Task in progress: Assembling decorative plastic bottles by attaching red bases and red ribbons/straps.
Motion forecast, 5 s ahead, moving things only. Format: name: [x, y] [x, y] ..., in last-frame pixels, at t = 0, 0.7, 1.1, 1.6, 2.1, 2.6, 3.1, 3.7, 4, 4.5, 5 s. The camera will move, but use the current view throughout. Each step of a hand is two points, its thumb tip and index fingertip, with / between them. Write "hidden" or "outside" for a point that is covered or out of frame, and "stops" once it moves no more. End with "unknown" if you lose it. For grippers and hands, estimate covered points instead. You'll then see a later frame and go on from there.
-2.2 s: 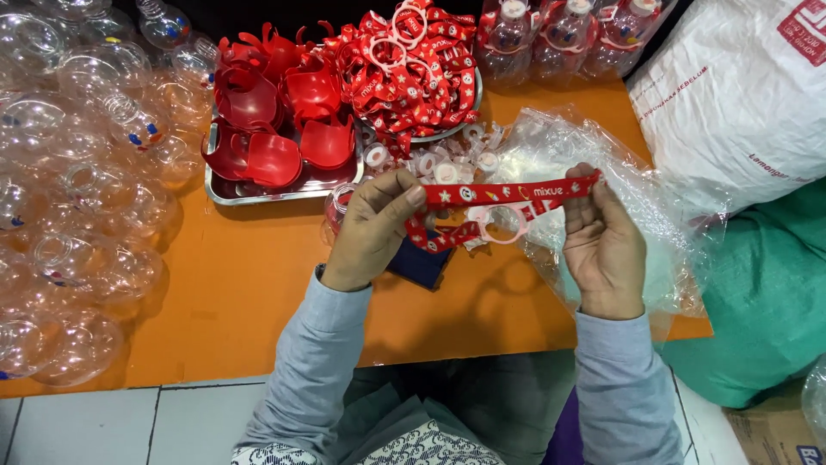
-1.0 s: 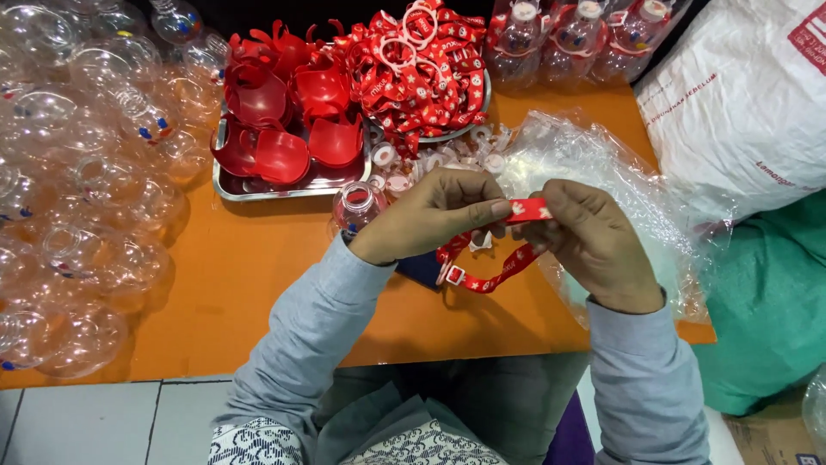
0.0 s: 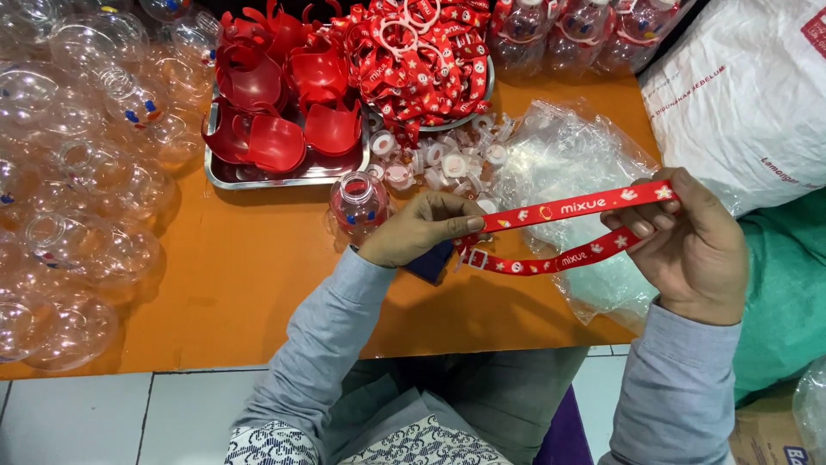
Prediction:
red printed lanyard with pink ring: [558, 230] [507, 268] [505, 254] [506, 254] [506, 267] [485, 258] [485, 259] [500, 264] [480, 259] [472, 234] [458, 270]
left hand: [479, 224]/[485, 238] [504, 225]/[503, 238] [484, 211]/[492, 199] [474, 243]/[481, 226] [478, 244]/[474, 235] [443, 219]/[449, 206] [446, 222]/[454, 203] [466, 229]/[472, 255] [420, 233]/[421, 262] [341, 259]/[339, 282] [382, 273]/[374, 259]
right hand: [670, 174]/[675, 214] [497, 214]/[488, 226] [501, 208]/[497, 229] [501, 202]/[499, 220] [506, 206]/[512, 227] [492, 211]/[490, 230] [497, 216]/[495, 234] [525, 221]/[514, 237] [543, 212]/[546, 227] [623, 159]/[614, 191] [569, 261]/[573, 285]

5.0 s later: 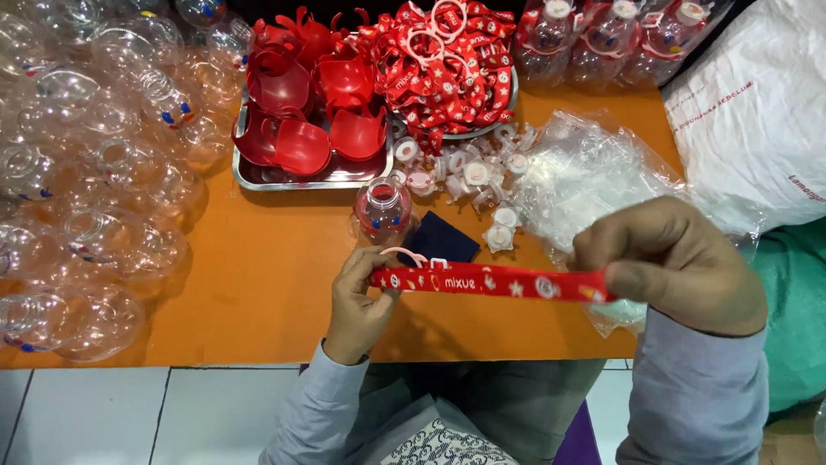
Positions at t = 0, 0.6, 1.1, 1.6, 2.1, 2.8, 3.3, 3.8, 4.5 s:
red printed lanyard with pink ring: [484, 280] [439, 266] [430, 280] [455, 291] [407, 279] [393, 278] [398, 283] [409, 302] [408, 304]
left hand: [403, 280]/[396, 266] [401, 261]/[413, 252] [407, 252]/[407, 221] [409, 256]/[429, 221] [367, 218]/[378, 214] [363, 202]/[363, 184] [358, 205]/[364, 199] [345, 195]/[348, 208] [344, 208]/[348, 216]
right hand: [604, 277]/[606, 300] [456, 280]/[471, 242] [457, 253]/[453, 239] [471, 238]/[483, 263] [432, 215]/[421, 214] [390, 198]/[403, 213] [391, 191]/[399, 205] [402, 191]/[405, 211] [401, 207]/[403, 213]

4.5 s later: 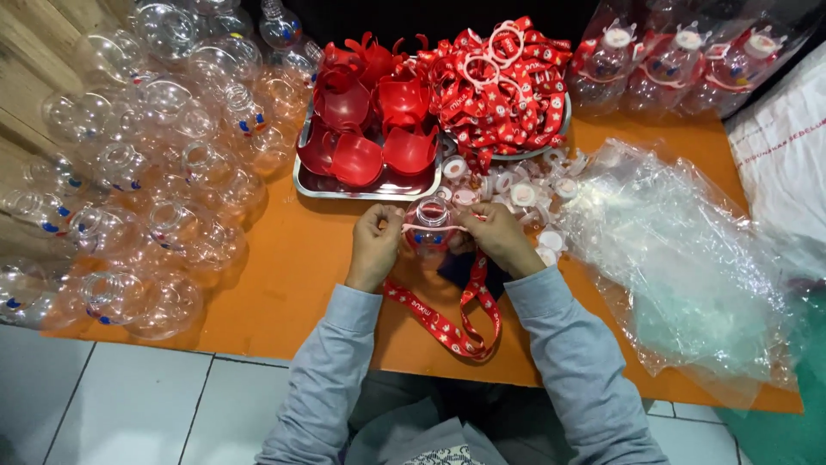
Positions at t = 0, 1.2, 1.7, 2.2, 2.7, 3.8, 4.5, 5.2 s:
red printed lanyard with pink ring: [449, 313] [445, 307] [450, 304] [453, 298] [467, 297] [471, 297] [455, 286] [468, 282]
clear bottle with face and red base: [430, 230] [452, 235] [456, 236] [477, 234] [479, 223] [474, 223] [472, 221] [496, 217]
left hand: [394, 213]/[397, 222] [420, 237]/[411, 236] [418, 228]/[417, 240] [425, 215]/[422, 228] [471, 266]/[445, 182] [477, 263]/[445, 190] [419, 246]/[422, 227] [488, 261]/[464, 178]
right hand: [450, 216]/[451, 222] [479, 208]/[476, 233] [476, 227]/[477, 207] [439, 251]/[459, 193] [504, 205]/[494, 185] [509, 209]/[504, 221] [508, 219]/[505, 208] [553, 194]/[558, 188]

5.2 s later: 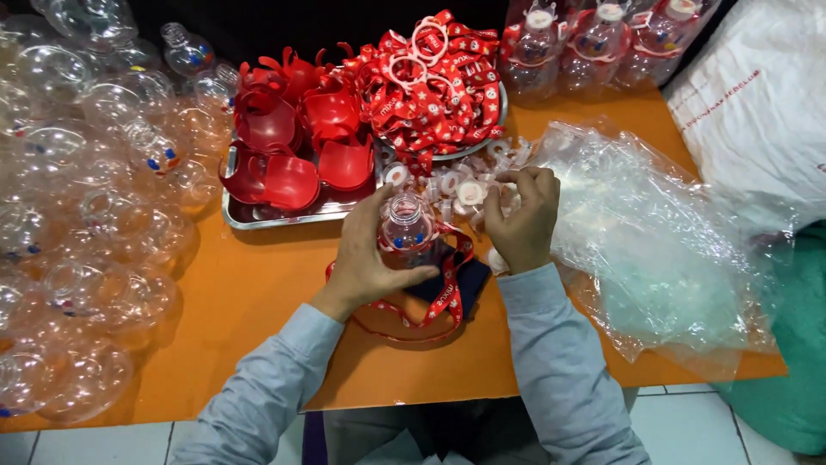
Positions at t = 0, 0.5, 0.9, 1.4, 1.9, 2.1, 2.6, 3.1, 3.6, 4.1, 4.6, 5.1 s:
red printed lanyard with pink ring: [413, 300] [410, 294] [410, 298] [400, 304] [399, 309] [399, 311] [395, 314] [400, 313] [397, 312] [400, 306] [405, 300] [406, 299]
white cap with clear crown rim: [471, 194] [471, 187] [481, 195] [440, 194] [395, 211] [394, 209] [389, 211] [396, 211] [398, 210] [414, 197] [471, 177] hidden
left hand: [433, 273]/[392, 188] [433, 246]/[400, 190] [429, 249]/[399, 195] [427, 251]/[397, 196] [427, 255]/[396, 196] [424, 257]/[392, 199] [425, 258]/[390, 200] [427, 255]/[395, 201] [425, 256]/[393, 201] [425, 252]/[394, 197] [416, 266]/[400, 203] [415, 267]/[399, 205]
right hand: [495, 189]/[499, 183] [463, 194]/[473, 166] [468, 189]/[475, 188] [452, 192]/[456, 187] [398, 224]/[381, 192] [391, 226]/[381, 179] [389, 225]/[379, 175] [378, 235]/[379, 170] [387, 225]/[390, 150] [400, 212]/[425, 144] [455, 181]/[472, 148] [452, 206]/[455, 200]

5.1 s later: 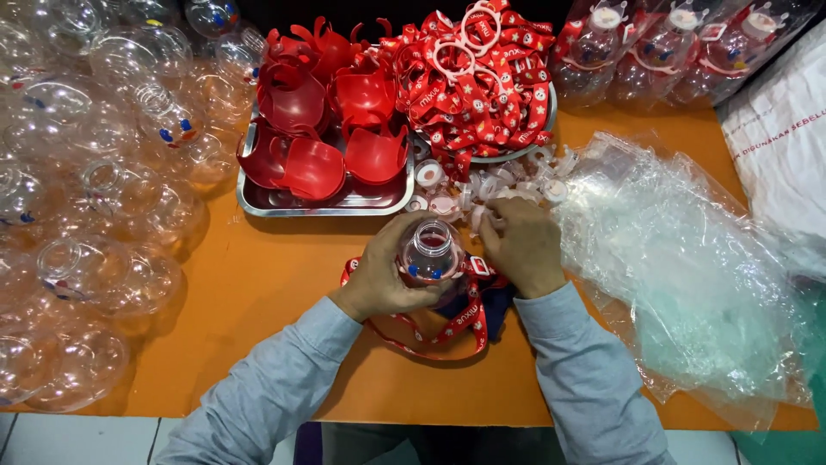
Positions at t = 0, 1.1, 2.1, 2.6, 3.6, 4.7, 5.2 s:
red printed lanyard with pink ring: [436, 323] [425, 339] [429, 338] [428, 336] [432, 333] [428, 343] [429, 343]
clear bottle with face and red base: [430, 256] [435, 259] [436, 260] [436, 259] [434, 268] stops
white cap with clear crown rim: [515, 296] [515, 296] [515, 296] [515, 296] [531, 279] [451, 251] [445, 252]
left hand: [448, 287]/[439, 218] [457, 291]/[436, 222] [456, 291]/[435, 224] [456, 291]/[435, 224] [454, 297]/[444, 230] [461, 302]/[446, 236] [460, 305]/[445, 236]
right hand: [485, 217]/[487, 211] [437, 270]/[417, 196] [434, 258]/[443, 216] [432, 263]/[438, 203] [535, 301]/[521, 265] [436, 289]/[462, 215] [435, 276]/[434, 218]

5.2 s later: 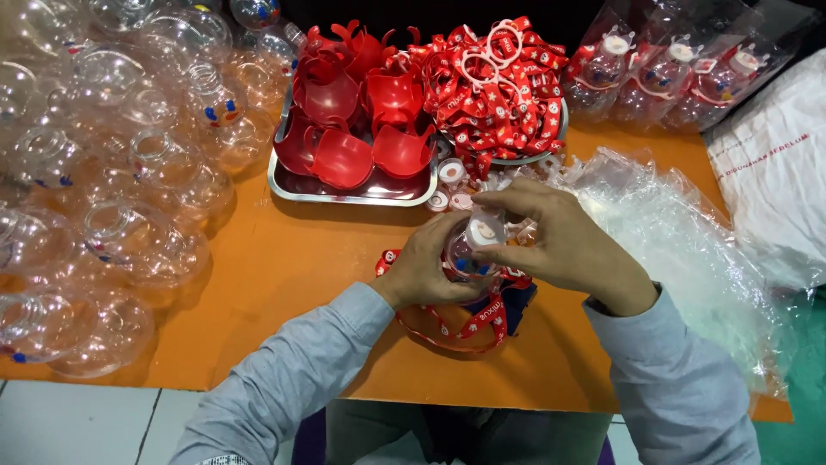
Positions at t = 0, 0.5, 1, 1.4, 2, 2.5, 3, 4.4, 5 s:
clear bottle with face and red base: [471, 252] [436, 232] [435, 229] [456, 238] [461, 244] [460, 246] stops
white cap with clear crown rim: [485, 230] [511, 196] hidden hidden hidden hidden hidden hidden hidden
white cap with clear crown rim: hidden [471, 194] [477, 193] [513, 192] [476, 221] [473, 225] [478, 219] [490, 232] [498, 242]
left hand: [489, 284]/[479, 219] [455, 264]/[451, 202] [449, 257]/[448, 199] [468, 264]/[463, 206] [479, 277]/[468, 211] [475, 274]/[467, 211] stops
right hand: [478, 251]/[477, 199] [512, 218]/[509, 182] [471, 206]/[477, 206] [499, 221]/[502, 216] [466, 237]/[463, 204] [465, 242]/[456, 188] [462, 236]/[483, 166] [465, 247]/[507, 171] [457, 250]/[491, 214]

